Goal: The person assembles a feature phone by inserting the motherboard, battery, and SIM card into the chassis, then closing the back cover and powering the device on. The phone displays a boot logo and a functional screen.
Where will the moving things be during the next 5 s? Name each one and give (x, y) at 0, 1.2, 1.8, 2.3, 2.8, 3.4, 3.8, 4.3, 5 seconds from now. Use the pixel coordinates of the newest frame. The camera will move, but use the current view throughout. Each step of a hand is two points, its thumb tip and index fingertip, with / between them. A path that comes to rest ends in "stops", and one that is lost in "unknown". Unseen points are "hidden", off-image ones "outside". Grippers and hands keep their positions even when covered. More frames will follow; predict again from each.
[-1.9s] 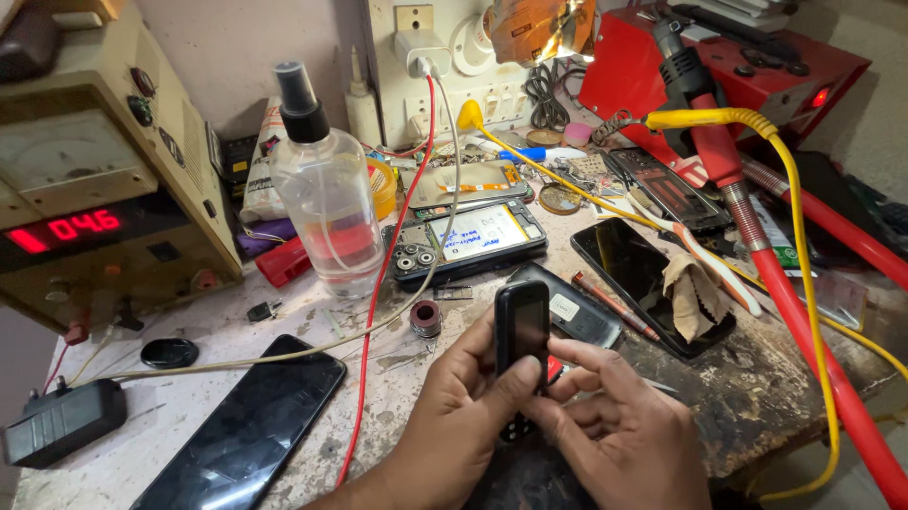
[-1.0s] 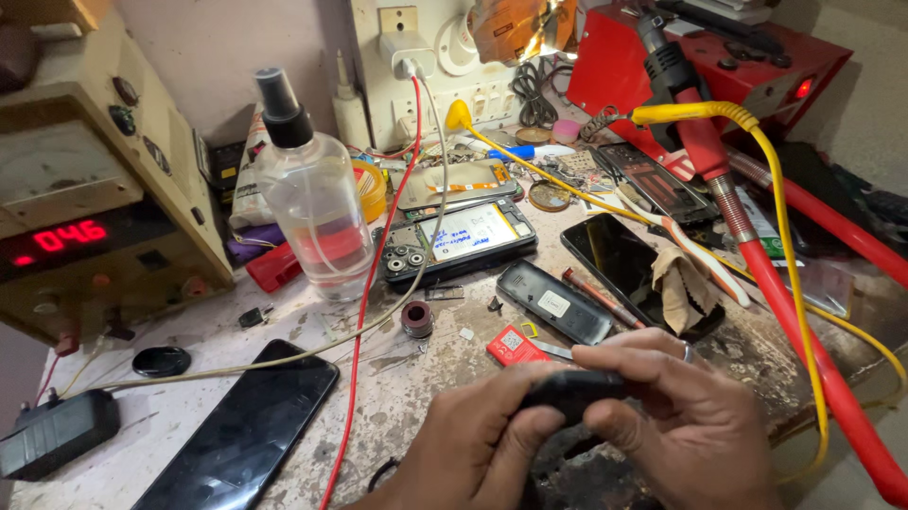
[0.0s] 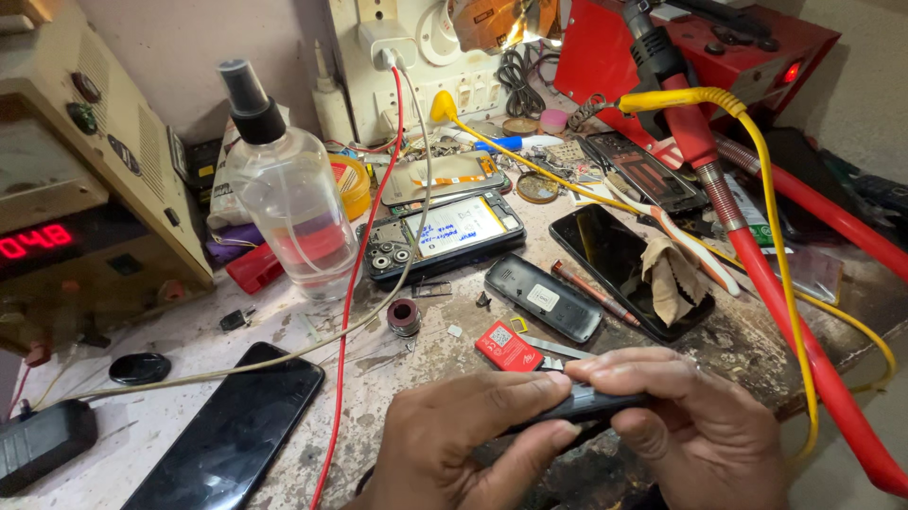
black and grey feature phone: (575, 407) (562, 387) (560, 377) (567, 405) (577, 410) (587, 404) (581, 386) (572, 397) (570, 395)
left hand: (565, 440)/(555, 391) (538, 418)/(547, 374) (536, 416)/(525, 333) (568, 449)/(557, 384) (577, 439)/(566, 386) (573, 433)/(564, 374) (559, 431)/(551, 369) (549, 429)/(557, 379) (568, 430)/(567, 368)
right hand: (622, 423)/(604, 381) (621, 401)/(601, 358) (616, 385)/(606, 355) (592, 416)/(607, 366) (592, 420)/(608, 386) (600, 418)/(601, 381) (640, 390)/(642, 356) (597, 411)/(610, 362) (601, 411)/(594, 360)

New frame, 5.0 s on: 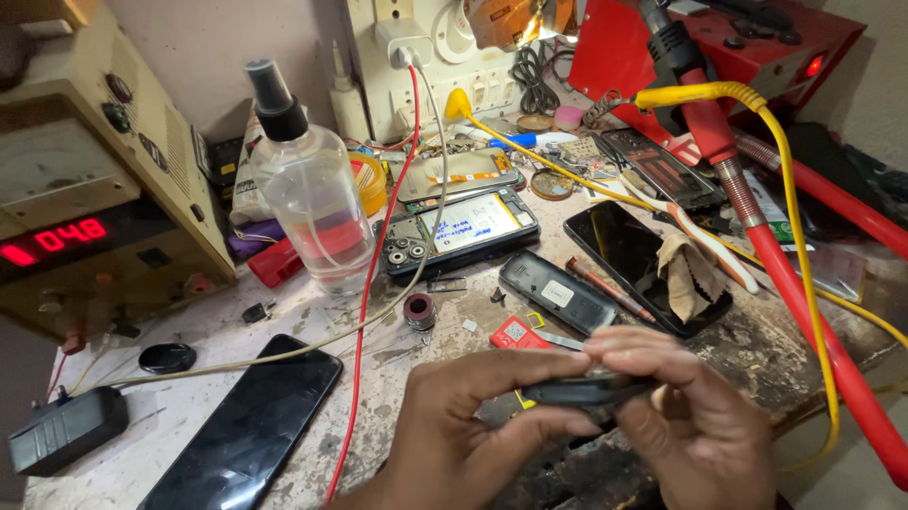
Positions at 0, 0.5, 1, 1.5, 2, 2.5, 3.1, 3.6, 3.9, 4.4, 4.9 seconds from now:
black and grey feature phone: (585, 390) (604, 415) (525, 399) (542, 423) (556, 429) (550, 428) (551, 421) (543, 424) stops
red precision screwdriver: (610, 290) (610, 290) (600, 283) (620, 236) (588, 223) (577, 230) (626, 270) (583, 309) (575, 313) (580, 313) (583, 318)
left hand: (582, 425)/(582, 363) (565, 444)/(575, 374) (540, 441)/(518, 383) (549, 485)/(537, 378) (574, 489)/(550, 382) (572, 493)/(548, 383) (580, 483)/(530, 349) (549, 504)/(506, 373) (553, 495)/(517, 388) (554, 494)/(523, 388) (550, 494)/(518, 401)
right hand: (615, 406)/(609, 356) (628, 430)/(632, 396) (622, 294)/(611, 274) (639, 263)/(639, 219) (581, 243)/(617, 173) (568, 250)/(598, 183) (619, 292)/(663, 198) (576, 342)/(615, 244) (570, 345)/(608, 247) (576, 343)/(613, 248) (576, 348)/(620, 255)

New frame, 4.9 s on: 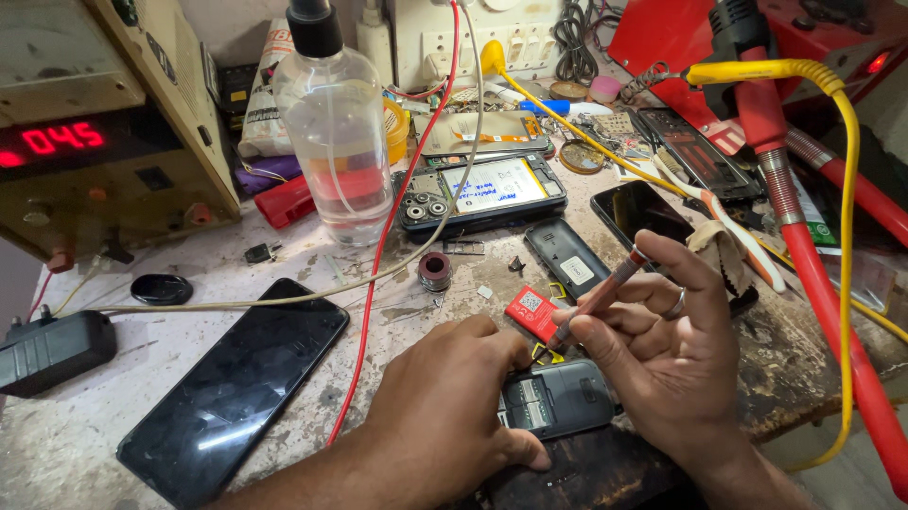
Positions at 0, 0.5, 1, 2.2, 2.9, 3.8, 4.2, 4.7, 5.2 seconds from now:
black and grey feature phone: (542, 401) (542, 400) (541, 402) (539, 404) (539, 408) (542, 400) (535, 388) (537, 386) (542, 381)
red precision screwdriver: (597, 299) (593, 297) (575, 313) (563, 328) (568, 337) (633, 260) (617, 229) (633, 222) (626, 268)
left hand: (542, 469)/(519, 375) (540, 471)/(522, 372) (542, 468)/(513, 367) (543, 455)/(505, 343) (537, 457)/(509, 355) (541, 451)/(504, 359) (540, 441)/(499, 355) (539, 437)/(507, 344) (550, 398)/(518, 338)
right hand: (585, 329)/(645, 239) (585, 325)/(646, 232) (563, 353)/(604, 264) (551, 363)/(591, 285) (558, 367)/(595, 296) (598, 289)/(670, 213) (600, 254)/(659, 172) (607, 255)/(678, 170) (600, 300)/(687, 198)

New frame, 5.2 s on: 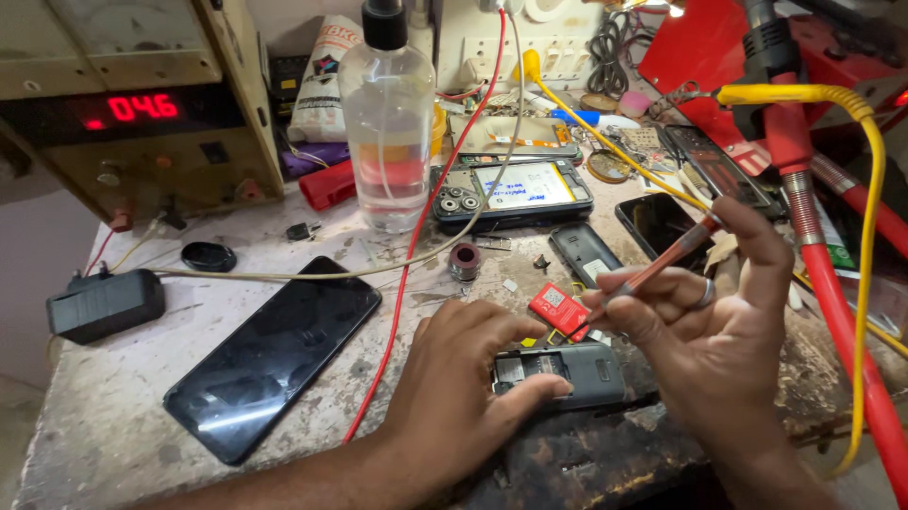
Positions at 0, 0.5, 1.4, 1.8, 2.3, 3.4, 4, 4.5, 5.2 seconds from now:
red precision screwdriver: (645, 275) (625, 300) (620, 336) (631, 353) (609, 353) (610, 343) (605, 360) (603, 370) (628, 354)
left hand: (563, 394)/(535, 335) (543, 377)/(536, 360) (539, 383)/(538, 373) (536, 413)/(559, 406) (530, 410)/(557, 401) (537, 413)/(537, 404) (538, 416)/(535, 400) (542, 416)/(524, 401) (531, 413)/(524, 388)
right hand: (618, 303)/(710, 211) (595, 328)/(687, 239) (589, 364)/(685, 296) (610, 392)/(687, 308) (595, 397)/(652, 319) (588, 398)/(644, 326) (590, 396)/(648, 337) (584, 401)/(644, 344) (588, 379)/(702, 322)

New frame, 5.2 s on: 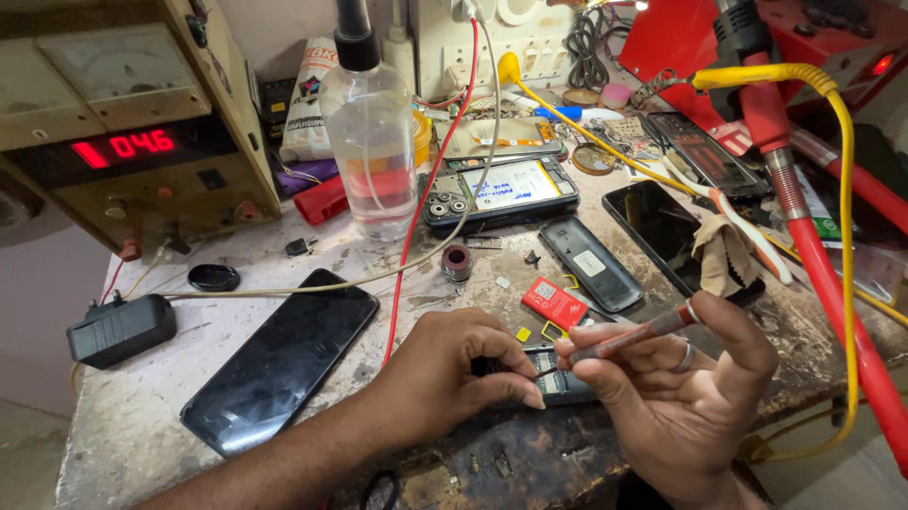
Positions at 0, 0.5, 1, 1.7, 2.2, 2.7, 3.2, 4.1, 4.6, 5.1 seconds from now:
red precision screwdriver: (624, 340) (616, 341) (557, 283) (516, 279) (512, 307) (505, 319) (523, 284) (533, 294) (523, 302) (642, 187)
left hand: (535, 405)/(527, 382) (538, 408)/(524, 384) (515, 363)/(508, 358) (460, 345)/(481, 353) (514, 424)/(492, 300) (512, 412)/(489, 308) (509, 411)/(484, 300) (502, 412)/(484, 308) (502, 412)/(483, 308) (494, 379)/(493, 295)
right hand: (588, 368)/(692, 303) (582, 370)/(684, 305) (540, 323)/(589, 231) (515, 312)/(530, 220) (528, 301)/(535, 252) (511, 304)/(521, 261) (502, 316)/(530, 245) (517, 338)/(556, 258) (512, 345)/(545, 275) (618, 207)/(669, 122)

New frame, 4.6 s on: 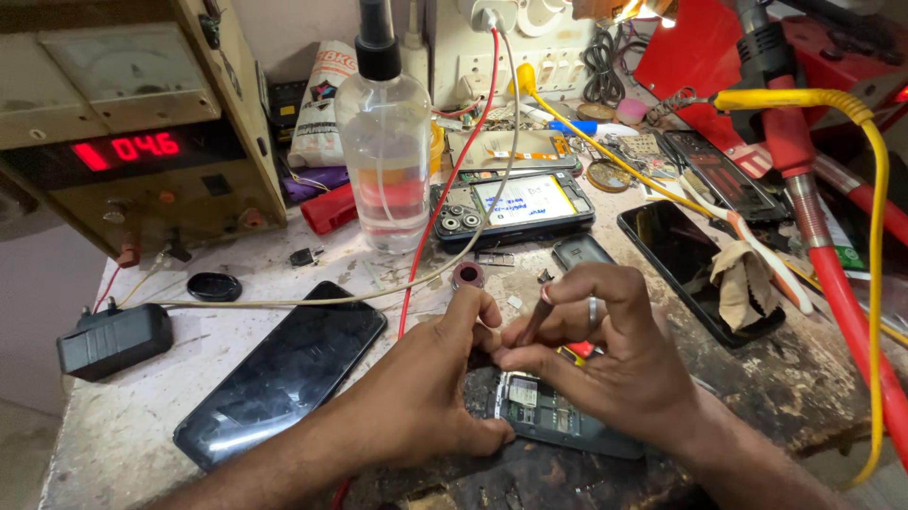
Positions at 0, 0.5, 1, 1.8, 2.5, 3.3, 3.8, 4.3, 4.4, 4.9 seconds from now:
black and grey feature phone: (569, 415) (559, 389) (567, 397) (567, 397) (567, 397) (567, 397) (567, 397) (560, 399) stops
red precision screwdriver: (533, 322) (657, 207) (620, 207) (598, 245) (575, 267) (571, 281) (565, 290) (557, 315) (555, 319) (541, 344)
left hand: (507, 435)/(491, 325) (500, 399)/(501, 312) (496, 415)/(507, 298) (500, 421)/(512, 286) (521, 359)/(512, 353) (518, 362)/(509, 356) (516, 368)/(502, 362) (473, 391)/(510, 389) (472, 392)/(512, 393) (476, 376)/(512, 379)
right hand: (520, 365)/(557, 295) (632, 226)/(687, 141) (601, 224)/(650, 157) (582, 268)/(640, 176) (557, 293)/(620, 196) (550, 313)/(611, 227) (544, 328)/(601, 237) (543, 356)/(592, 261) (544, 361)/(590, 268) (537, 377)/(576, 310)

